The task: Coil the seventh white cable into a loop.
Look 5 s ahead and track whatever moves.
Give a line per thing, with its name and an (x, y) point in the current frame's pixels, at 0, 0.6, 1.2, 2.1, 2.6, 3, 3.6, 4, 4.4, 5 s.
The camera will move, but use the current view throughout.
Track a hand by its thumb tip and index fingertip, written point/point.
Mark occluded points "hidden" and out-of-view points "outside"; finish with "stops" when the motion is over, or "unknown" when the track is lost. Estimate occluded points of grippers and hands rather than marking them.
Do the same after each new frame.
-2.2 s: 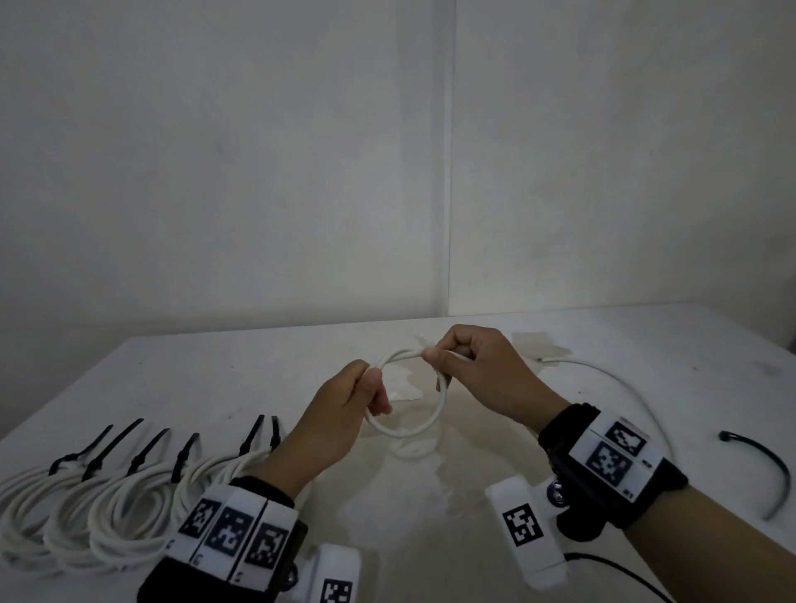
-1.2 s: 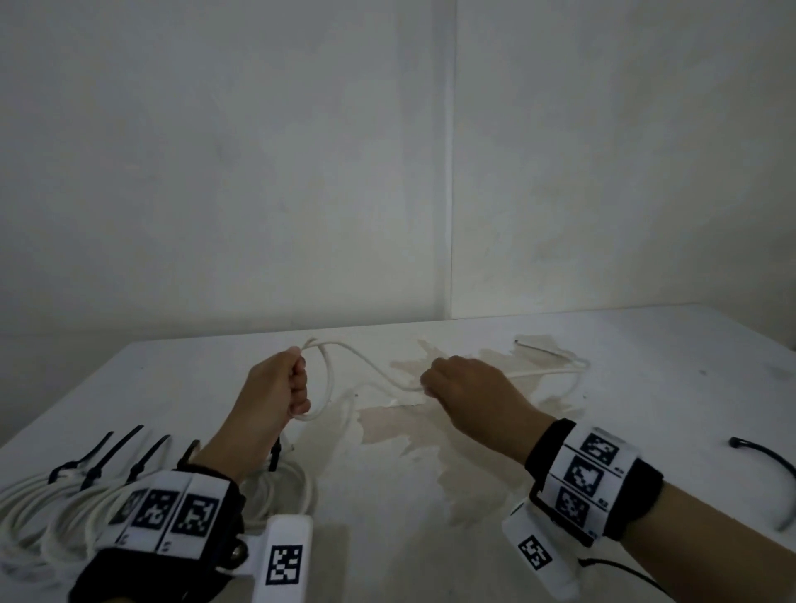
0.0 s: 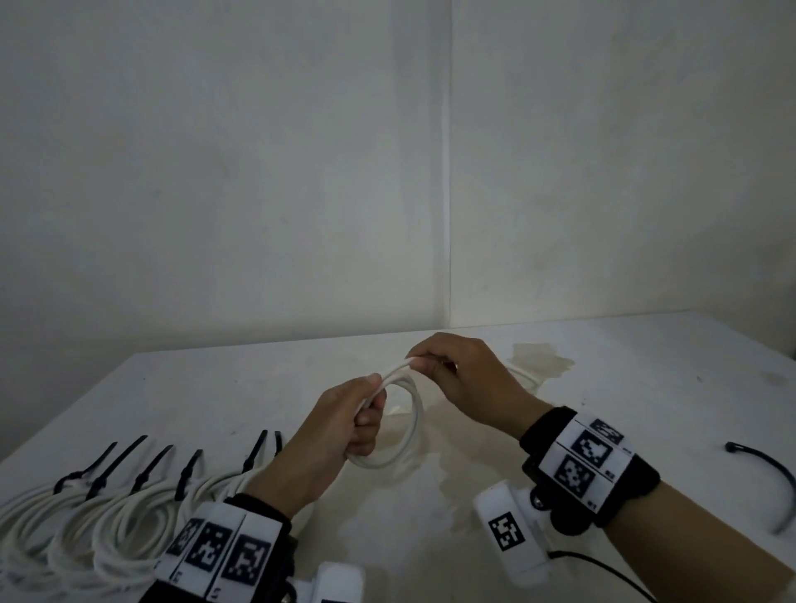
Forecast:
white cable: (388, 419) (318, 353) (334, 370) (365, 383) (382, 413) (398, 426) (311, 366) (323, 372) (366, 393) (395, 411)
left hand: (374, 374)/(378, 405) (276, 315)/(284, 339) (316, 334)/(325, 358) (341, 343)/(350, 372) (361, 362)/(361, 396) (383, 373)/(386, 412) (270, 326)/(277, 353) (298, 334)/(309, 362) (342, 360)/(353, 389) (400, 373)/(408, 400)
right hand: (411, 356)/(405, 359) (446, 365)/(426, 336) (388, 437)/(396, 441) (386, 442)/(392, 429) (415, 359)/(409, 337) (423, 339)/(428, 358) (463, 354)/(452, 351) (414, 453)/(424, 456) (363, 451)/(377, 457) (375, 446)/(390, 424)

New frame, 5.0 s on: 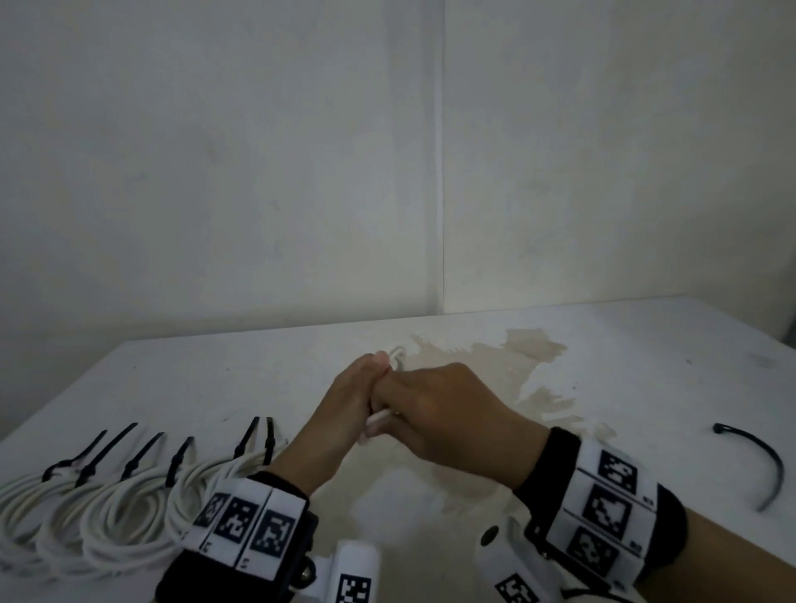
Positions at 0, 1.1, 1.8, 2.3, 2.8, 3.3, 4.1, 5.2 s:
white cable: (386, 395) (384, 386) (408, 422) (414, 398) (416, 406) (438, 421) (427, 399) (422, 395)
left hand: (390, 357)/(399, 385) (342, 330)/(357, 373) (379, 352)/(394, 401) (369, 339)/(387, 384) (371, 368)/(396, 406) (425, 343)/(420, 389) (397, 335)/(397, 377) (393, 341)/(415, 347)
right hand: (365, 430)/(380, 408) (394, 339)/(386, 351) (427, 323)/(429, 343) (437, 331)/(436, 363) (426, 347)/(432, 376) (427, 348)/(437, 380) (425, 362)/(425, 383) (437, 346)/(412, 341)

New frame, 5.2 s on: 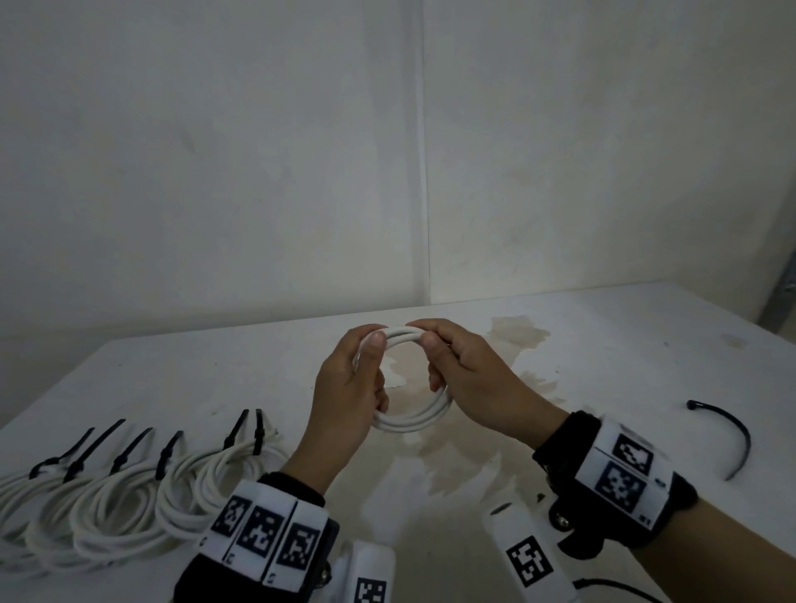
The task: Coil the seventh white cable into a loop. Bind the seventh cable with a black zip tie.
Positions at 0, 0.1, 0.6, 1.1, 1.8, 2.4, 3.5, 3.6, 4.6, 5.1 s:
white cable: (404, 379) (401, 376) (410, 387) (420, 385) (429, 387) (517, 395) (574, 396) (566, 394) (475, 391) (465, 390)
black zip tie: (743, 426) (743, 426) (743, 426) (743, 426) (743, 426) (743, 426) (731, 420) (706, 403) (495, 377) (467, 370)
left hand: (375, 327)/(396, 332) (371, 325)/(392, 329) (384, 333)/(402, 352) (385, 330)/(396, 372) (397, 341)/(409, 372) (486, 338)/(497, 374) (538, 338)/(547, 374) (529, 337)/(539, 373) (441, 341)/(466, 335) (423, 335)/(452, 345)
right hand: (418, 331)/(394, 327) (420, 331)/(395, 326) (416, 342)/(391, 336) (423, 326)/(401, 327) (444, 327)/(416, 338) (530, 326)/(501, 339) (719, 425)/(722, 427) (689, 411)/(688, 406) (484, 370)/(510, 367) (450, 413)/(446, 408)

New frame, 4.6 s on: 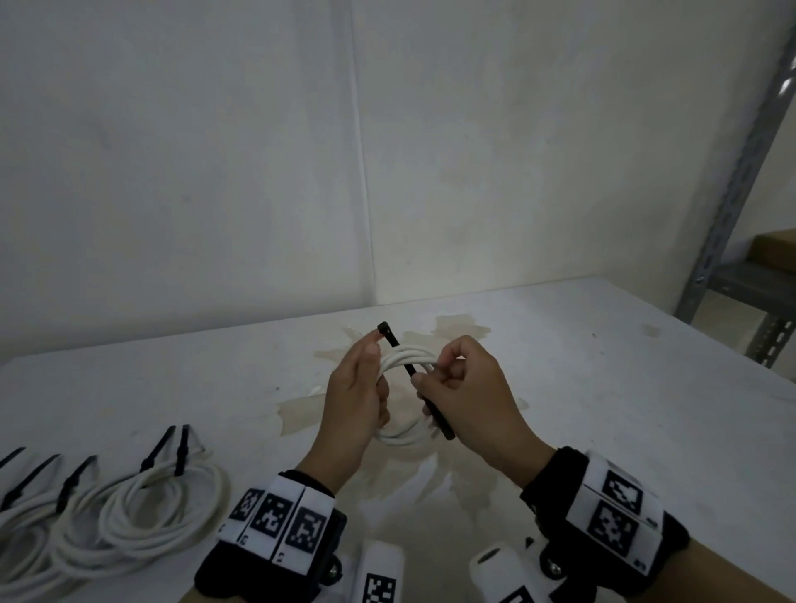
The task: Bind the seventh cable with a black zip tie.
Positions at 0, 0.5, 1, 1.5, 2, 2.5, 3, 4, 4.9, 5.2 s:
white cable: (405, 393) (395, 393) (390, 401) (391, 404) (387, 407) (377, 393) (366, 408) (376, 434) (342, 396) (343, 384)
black zip tie: (415, 379) (385, 374) (386, 373) (383, 372) (382, 379) (360, 348) (357, 359) (372, 353) (306, 331) (330, 315)
left hand: (371, 344)/(396, 337) (351, 339)/(382, 348) (357, 338)/(381, 352) (363, 345)/(385, 356) (363, 348)/(384, 358) (353, 335)/(368, 342) (352, 351)/(367, 349) (377, 357)/(386, 382) (297, 329)/(329, 350) (276, 353)/(323, 378)
right hand: (413, 371)/(436, 367) (374, 418)/(368, 413) (384, 371)/(404, 403) (381, 366)/(394, 397) (376, 355)/(390, 393) (367, 356)/(366, 378) (374, 317)/(370, 327) (365, 325)/(372, 332) (371, 339)/(354, 382) (388, 328)/(366, 374)

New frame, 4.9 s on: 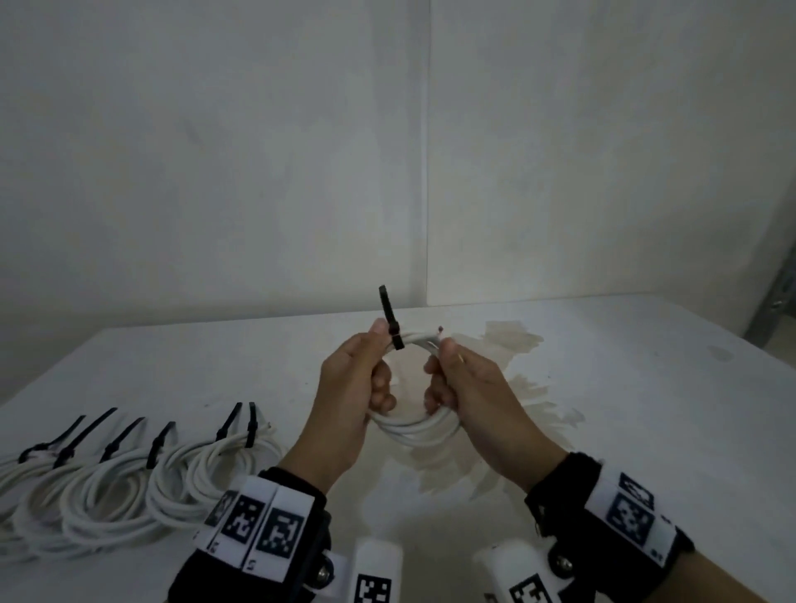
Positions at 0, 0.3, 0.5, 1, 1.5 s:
white cable: (414, 387) (413, 376) (406, 386) (407, 400) (392, 400)
black zip tie: (392, 321) (412, 309) (418, 322) (432, 340) (411, 347)
left hand: (375, 320)/(403, 342) (352, 341)/(396, 368) (355, 335)/(379, 372) (364, 352)/(388, 382) (354, 375)/(370, 385)
right hand: (447, 334)/(425, 374) (459, 326)/(436, 368) (457, 330)/(412, 372) (437, 340)/(423, 380) (420, 352)/(401, 364)

